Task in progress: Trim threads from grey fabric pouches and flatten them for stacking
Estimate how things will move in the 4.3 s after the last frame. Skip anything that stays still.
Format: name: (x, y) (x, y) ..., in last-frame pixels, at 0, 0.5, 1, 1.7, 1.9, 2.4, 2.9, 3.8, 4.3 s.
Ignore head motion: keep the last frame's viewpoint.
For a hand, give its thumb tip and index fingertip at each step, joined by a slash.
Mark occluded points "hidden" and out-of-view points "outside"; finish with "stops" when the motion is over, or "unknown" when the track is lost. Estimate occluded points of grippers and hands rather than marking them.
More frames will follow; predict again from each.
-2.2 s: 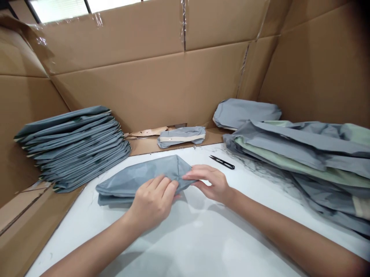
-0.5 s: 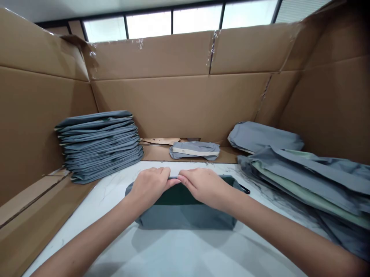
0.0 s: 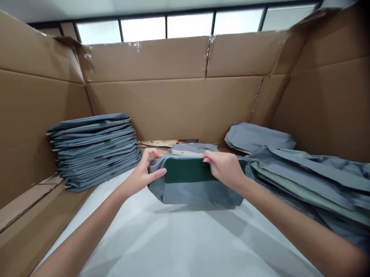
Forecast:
grey pouch with dark green panel: (195, 182) (201, 188) (204, 186) (190, 171) (189, 178) (193, 186) (200, 190) (211, 198) (205, 197)
left hand: (165, 168)/(161, 158) (169, 170)/(164, 175) (164, 168)/(161, 172) (172, 175)/(169, 175) (175, 176)/(175, 170) (184, 186)/(182, 187) (164, 173)/(171, 175) (176, 182)/(171, 184) (171, 169)/(162, 181)
right hand: (207, 156)/(205, 162) (185, 167)/(187, 165) (184, 161)/(190, 165) (192, 156)/(188, 155) (193, 157)/(184, 155) (195, 157)/(185, 153) (201, 160)/(184, 158) (193, 165)/(180, 165) (189, 162)/(179, 160)

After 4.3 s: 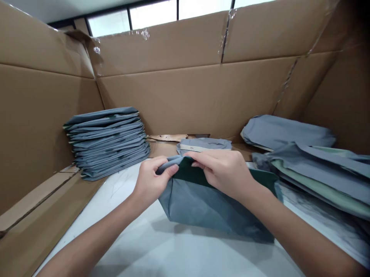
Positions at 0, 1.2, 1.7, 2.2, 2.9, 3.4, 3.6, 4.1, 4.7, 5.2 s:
grey pouch with dark green panel: (215, 197) (209, 187) (187, 182) (182, 193) (179, 189) (179, 187) (181, 191) (184, 188) (183, 192) (108, 88)
left hand: (177, 164)/(168, 176) (181, 164)/(176, 162) (163, 172)/(158, 175) (154, 172)/(153, 167) (164, 203)/(183, 198) (171, 206)/(187, 200) (173, 213)/(186, 202) (180, 198)/(174, 178) (179, 209)/(190, 196) (104, 88)/(108, 75)
right hand: (197, 158)/(187, 156) (192, 157)/(198, 158) (193, 160)/(200, 168) (212, 170)/(211, 168) (232, 201)/(216, 195) (232, 194)/(213, 192) (224, 191)/(208, 188) (198, 189)/(192, 177) (202, 179)/(195, 169) (242, 156)/(234, 152)

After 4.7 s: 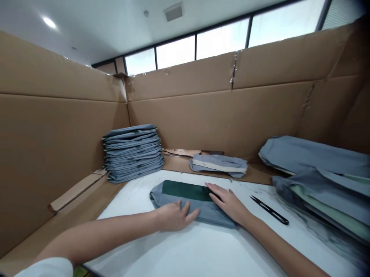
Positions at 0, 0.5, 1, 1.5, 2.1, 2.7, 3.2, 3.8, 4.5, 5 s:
grey pouch with dark green panel: (191, 202) (138, 113) (139, 124) (133, 125) stops
grey pouch with cream zipper: (218, 165) (218, 165) (215, 160) (208, 150) (194, 211) (190, 210) (191, 214) (190, 214) (188, 214) (185, 214)
black thread snips: (270, 210) (270, 210) (270, 210) (270, 210) (270, 210) (257, 200) (239, 204) (233, 209) (216, 210) (213, 217)
left hand: (186, 218)/(197, 207) (136, 113)/(139, 104) (137, 124)/(138, 120) (191, 155)/(193, 148) (207, 201)/(205, 208) (203, 192)/(201, 200) (209, 197)/(207, 205) (209, 196)/(207, 204) (203, 191)/(202, 198) (201, 193)/(201, 200)
right hand: (210, 192)/(204, 182) (253, 174)/(245, 169) (230, 168)/(223, 159) (228, 161)/(216, 148) (248, 211)/(251, 191) (258, 204)/(266, 205) (235, 207)/(239, 209) (226, 209)/(238, 223) (212, 212)/(224, 217) (206, 217)/(215, 223)

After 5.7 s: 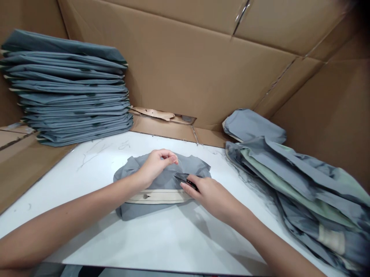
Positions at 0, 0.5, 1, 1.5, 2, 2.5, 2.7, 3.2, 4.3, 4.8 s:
grey pouch with cream zipper: (161, 187) (161, 187) (161, 186) (161, 187) (163, 186) (166, 184) (167, 186) (175, 176) stops
black thread snips: (188, 182) (187, 184) (186, 183) (181, 181) (199, 171) (190, 161) (192, 161) (214, 171) (200, 184) (204, 180)
left hand: (179, 158)/(177, 165) (179, 158)/(177, 165) (176, 157)/(175, 163) (177, 156)/(174, 162) (168, 150)/(168, 155) (168, 161)/(164, 165) (182, 175)/(176, 175) (177, 183)/(176, 189) (178, 185)/(178, 187) (178, 184)/(178, 187)
right hand: (184, 182)/(190, 190) (182, 183)/(190, 195) (181, 181)/(192, 196) (176, 180)/(186, 192) (194, 172)/(199, 178) (180, 168)/(182, 171) (185, 167)/(185, 171) (208, 176)/(207, 174) (201, 185)/(208, 184) (204, 182)/(209, 181)

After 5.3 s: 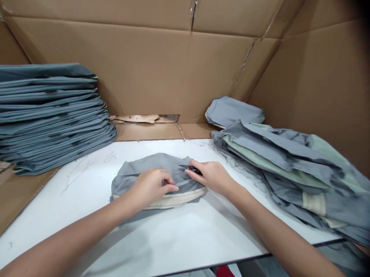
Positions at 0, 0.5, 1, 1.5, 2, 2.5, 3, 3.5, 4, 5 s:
grey pouch with cream zipper: (160, 182) (161, 186) (161, 187) (161, 188) (159, 190) (160, 188) (161, 188) (160, 187) (160, 187) (162, 183)
black thread snips: (193, 169) (193, 169) (192, 170) (192, 171) (190, 167) (191, 170) (176, 153) (161, 147) (159, 147) (173, 152)
left hand: (176, 186)/(173, 189) (104, 129)/(96, 116) (159, 160)/(154, 163) (154, 147)/(151, 151) (143, 139)/(142, 132) (161, 148)/(155, 152) (158, 144)/(155, 150) (154, 144)/(152, 147) (153, 143)/(152, 148) (125, 172)/(116, 185)
right hand: (188, 171)/(191, 169) (190, 169)/(191, 169) (189, 170)/(190, 170) (190, 171)/(191, 173) (188, 167)/(190, 166) (187, 169)/(189, 171) (173, 155)/(177, 153) (158, 148)/(162, 149) (154, 149)/(159, 150) (170, 155)/(177, 159)

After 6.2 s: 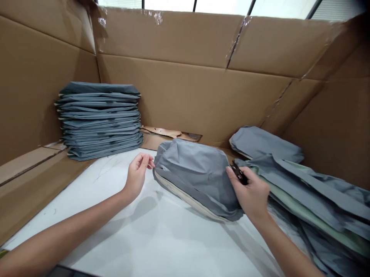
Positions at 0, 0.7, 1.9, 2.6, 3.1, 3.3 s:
grey pouch with cream zipper: (197, 179) (197, 179) (184, 189) stops
black thread snips: (239, 173) (240, 172) (161, 159) (158, 161) (159, 162) (155, 161)
left hand: (149, 154)/(152, 160) (160, 157)/(161, 159) (152, 166)/(150, 174) (152, 167)/(150, 173) (152, 166)/(150, 174) (142, 159)/(142, 164)
right hand: (228, 170)/(231, 173) (227, 169)/(231, 172) (159, 164)/(162, 167) (157, 166)/(162, 167) (157, 167)/(163, 167) (155, 161)/(161, 163)

